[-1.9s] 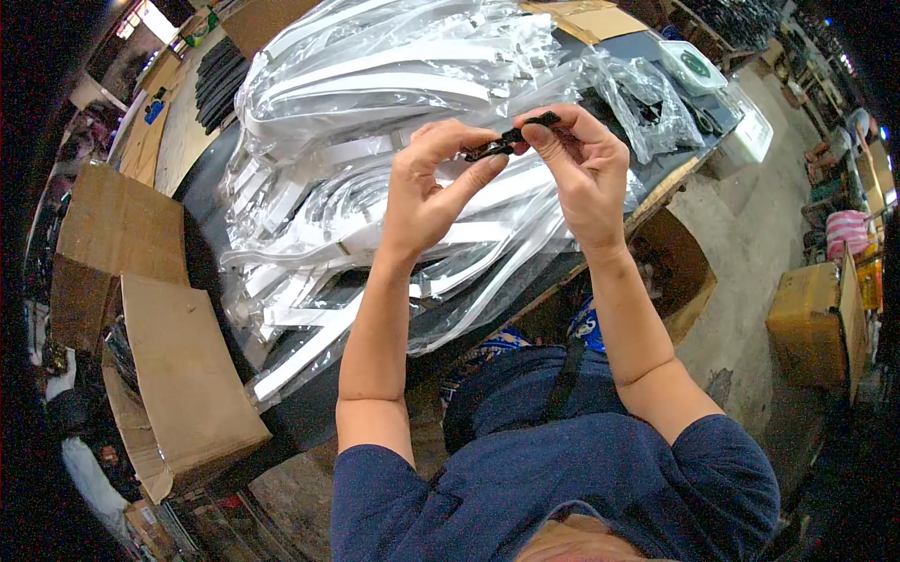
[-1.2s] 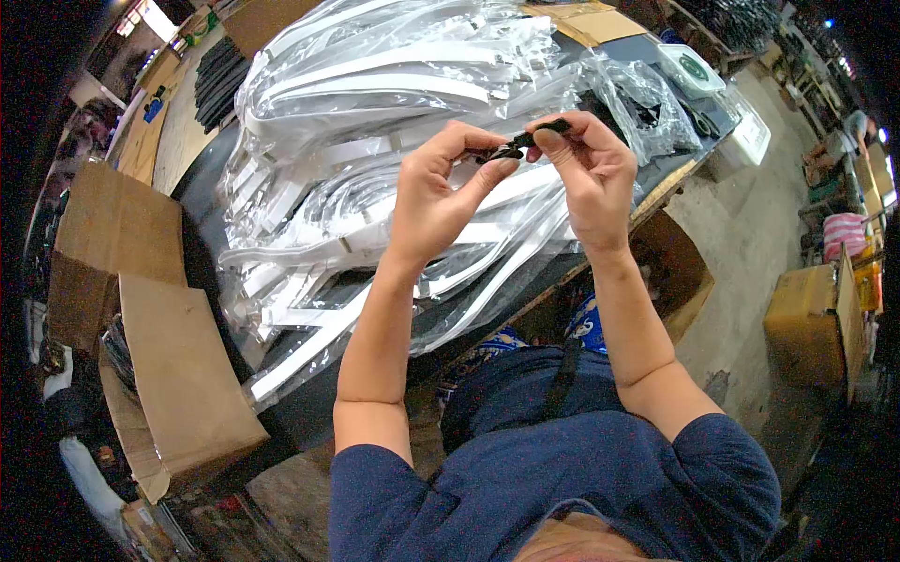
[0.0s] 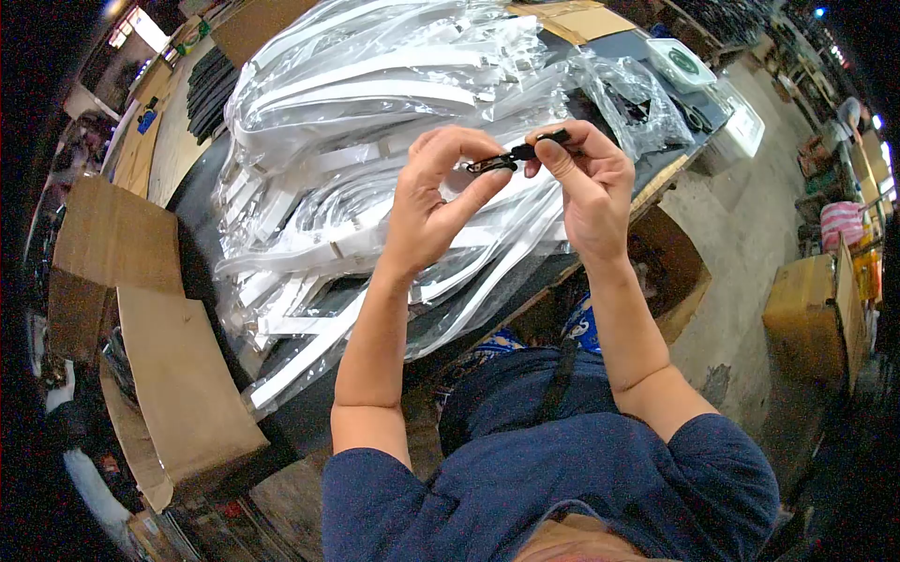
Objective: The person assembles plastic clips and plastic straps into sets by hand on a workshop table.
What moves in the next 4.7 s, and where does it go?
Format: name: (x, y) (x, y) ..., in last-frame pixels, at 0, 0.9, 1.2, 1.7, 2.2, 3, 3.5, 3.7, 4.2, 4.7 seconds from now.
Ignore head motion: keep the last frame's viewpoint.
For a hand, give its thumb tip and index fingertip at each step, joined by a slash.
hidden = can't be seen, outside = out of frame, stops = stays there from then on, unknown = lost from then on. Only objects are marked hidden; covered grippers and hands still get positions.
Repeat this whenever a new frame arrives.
small black clip with tab: (516, 153) (521, 164) (525, 167) (525, 176) (517, 176) (528, 172) (539, 185) (540, 186) (549, 199) (547, 200)
left hand: (499, 175)/(492, 158) (511, 182)/(500, 174) (516, 185)/(506, 177) (514, 188)/(511, 178) (510, 190)/(507, 178) (508, 194)/(509, 167) (525, 200)/(521, 184) (524, 202)/(521, 187) (534, 211)/(537, 196) (533, 214)/(536, 201)
right hand: (541, 143)/(533, 138) (538, 155)/(532, 154) (540, 168)/(536, 156) (540, 181)/(540, 162) (536, 178)/(538, 173) (552, 174)/(550, 169) (560, 189)/(560, 179) (556, 192)/(559, 181) (564, 207)/(565, 194) (565, 205)/(567, 194)

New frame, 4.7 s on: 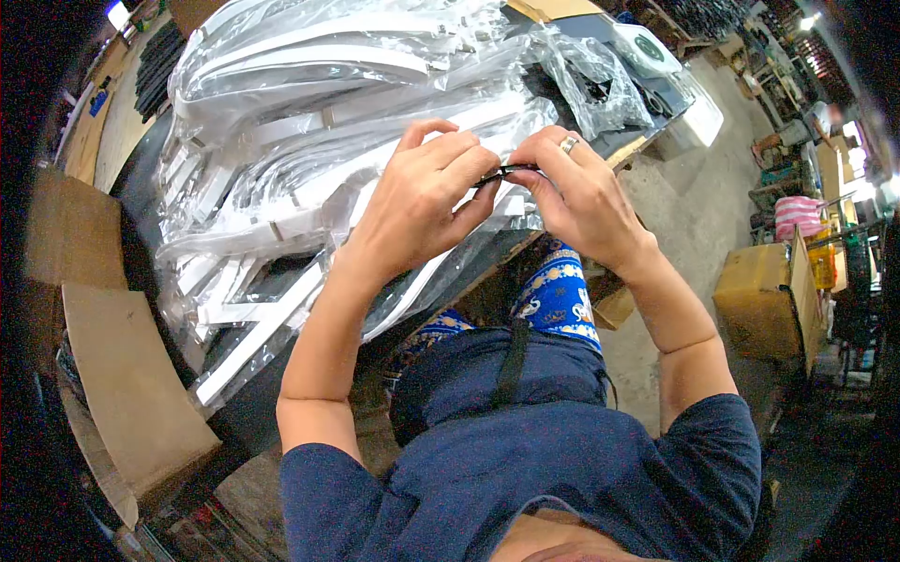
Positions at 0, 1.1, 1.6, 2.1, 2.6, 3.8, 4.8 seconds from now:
small black clip with tab: (503, 170) (509, 162) (494, 151) (496, 152) (501, 165) (513, 165) (507, 157)
left hand: (488, 185)/(492, 171) (490, 171)/(501, 161) (476, 164)/(480, 147) (481, 167)/(478, 149) (483, 178)/(490, 158) (496, 181)/(499, 168) (490, 171)/(482, 152)
right hand: (523, 177)/(526, 164) (535, 172)/(531, 155) (524, 164)/(519, 147) (526, 154)/(520, 145) (530, 171)/(526, 157) (537, 180)/(535, 165) (535, 164)/(532, 153)

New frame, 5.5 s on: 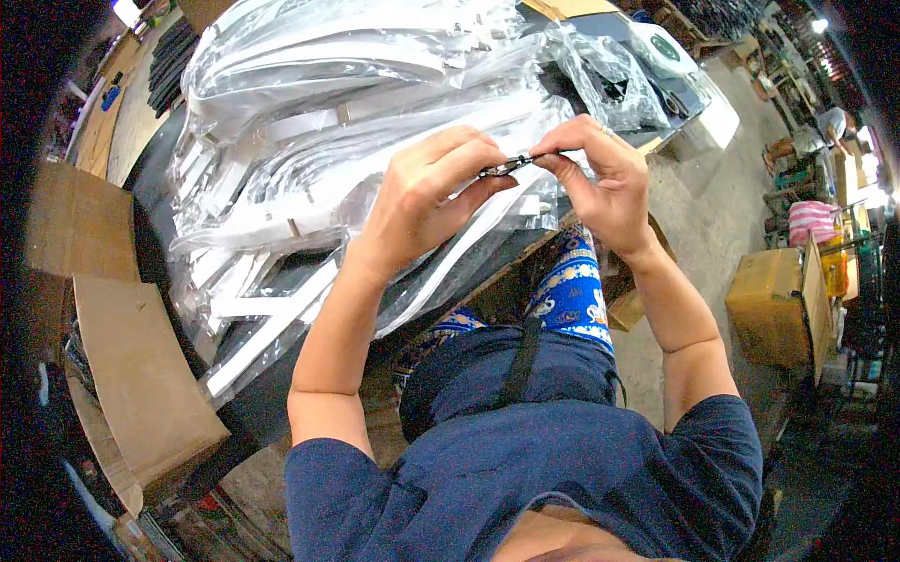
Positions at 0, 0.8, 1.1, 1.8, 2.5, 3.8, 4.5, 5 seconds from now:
small black clip with tab: (522, 160) (504, 135) (494, 137) (476, 143) (495, 117) outside hidden hidden
single white strap in clear sleeve: hidden hidden hidden hidden hidden (201, 125) (132, 176) (751, 167)
left hand: (505, 182)/(498, 162) (482, 158)/(483, 135) (481, 156)/(478, 130) (469, 160)/(464, 140) (463, 151)/(459, 122) (214, 241)/(204, 263) unknown
right hand: (543, 158)/(544, 151) (514, 145)/(526, 131) (511, 147)/(520, 126) (494, 141)/(502, 125) (503, 128)/(508, 103) unknown

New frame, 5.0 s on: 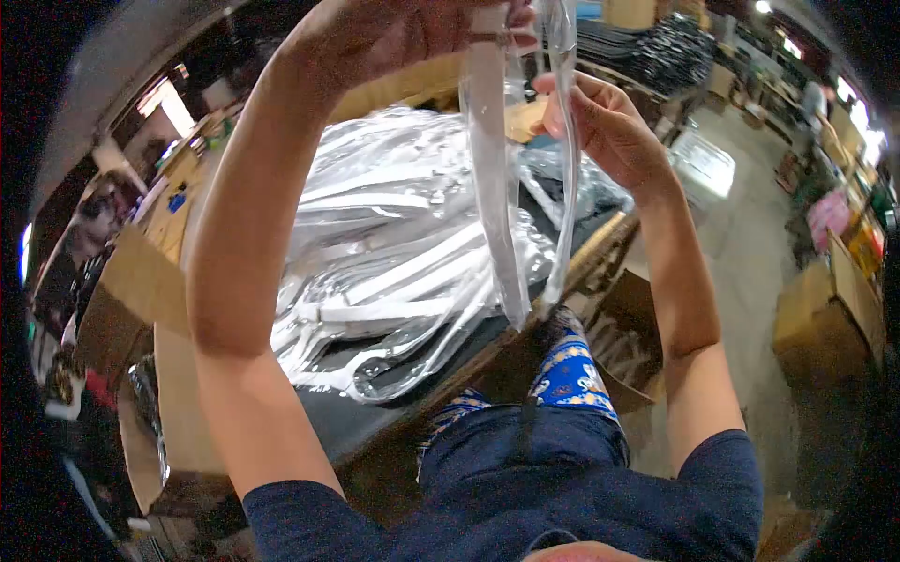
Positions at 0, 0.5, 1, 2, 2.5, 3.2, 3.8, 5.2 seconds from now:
single white strap in clear sleeve: (506, 197) (622, 208) (612, 226) (602, 228) (600, 230) (607, 264) (597, 267) (668, 344)
left hand: outside (593, 111)/(588, 108) (590, 141)/(591, 127) (598, 181)/(601, 146) (600, 185)/(600, 154) (570, 183)/(619, 202) (620, 252)/(616, 237) (626, 331)/(623, 327)
right hand: (573, 90)/(531, 81) (667, 159)/(662, 164) (643, 193)/(656, 192) (630, 188)/(633, 191) (599, 224)/(621, 187) (617, 208)/(622, 186) (653, 222)/(636, 214) (673, 339)/(668, 338)

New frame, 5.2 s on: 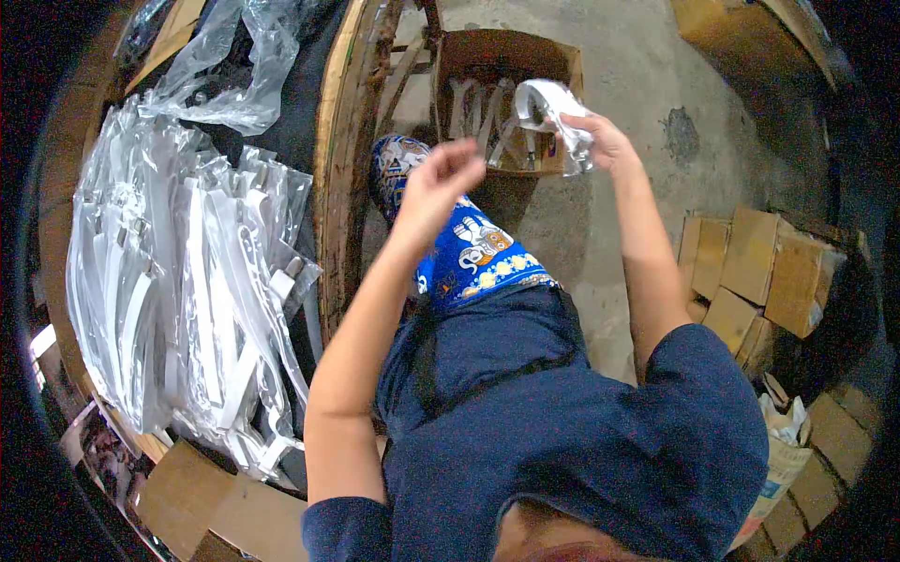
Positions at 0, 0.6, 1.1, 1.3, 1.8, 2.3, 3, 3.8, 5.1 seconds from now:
single white strap in clear sleeve: (557, 119) (528, 149) (538, 104) (524, 119) hidden hidden hidden hidden hidden
bundle of white straps in clear sleeves: (232, 309) (232, 309) (232, 309) (232, 309) (232, 309) (232, 309) (232, 309) (232, 309) (247, 277)
left hand: (477, 168)/(472, 150) (471, 246)/(478, 232) (472, 244)/(478, 231) (476, 247)/(480, 232) (492, 536)/(510, 540) (245, 499)/(244, 513) (286, 481)/(288, 472) (269, 475)/(270, 462) (267, 454)/(265, 450)
right hand: (562, 113)/(554, 109) (525, 139)/(524, 139) (532, 122)/(553, 116) (533, 140)/(571, 127) (491, 154)/(489, 137) (324, 137)/(315, 128) (257, 389)/(243, 403) (302, 406)/(286, 414) (239, 444)/(226, 428)

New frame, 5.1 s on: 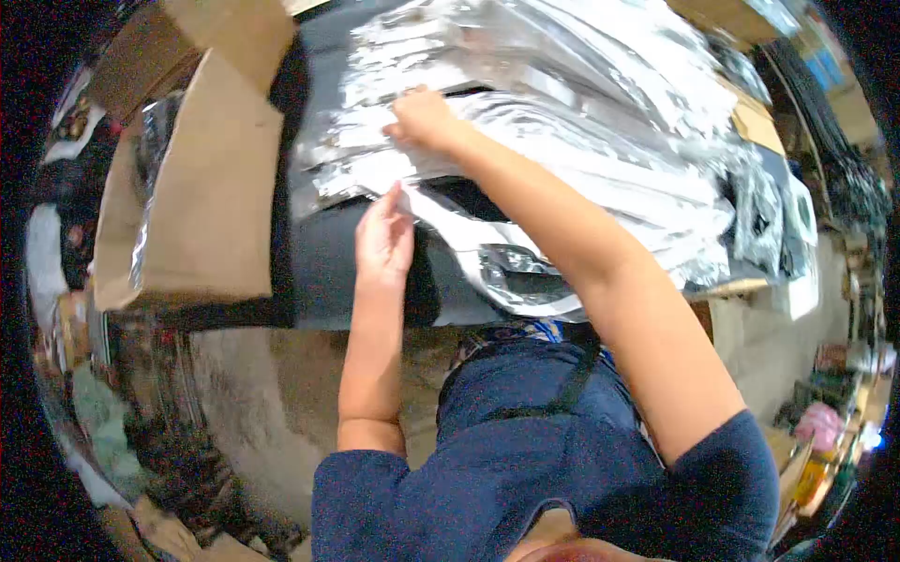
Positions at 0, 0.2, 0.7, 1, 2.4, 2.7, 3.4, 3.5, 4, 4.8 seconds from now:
bundle of white straps in clear sleeves: (570, 176) (574, 174) (554, 172) (563, 174) hidden hidden (422, 102) (490, 147) (492, 186) (533, 167)
left hand: (393, 187)/(394, 183) (387, 166)/(387, 161) (375, 179)/(380, 172) (374, 184)/(378, 178) unknown
right hand: (384, 135)/(405, 119) (391, 143)/(403, 125) (377, 151)/(392, 133) (373, 135)/(398, 122) unknown

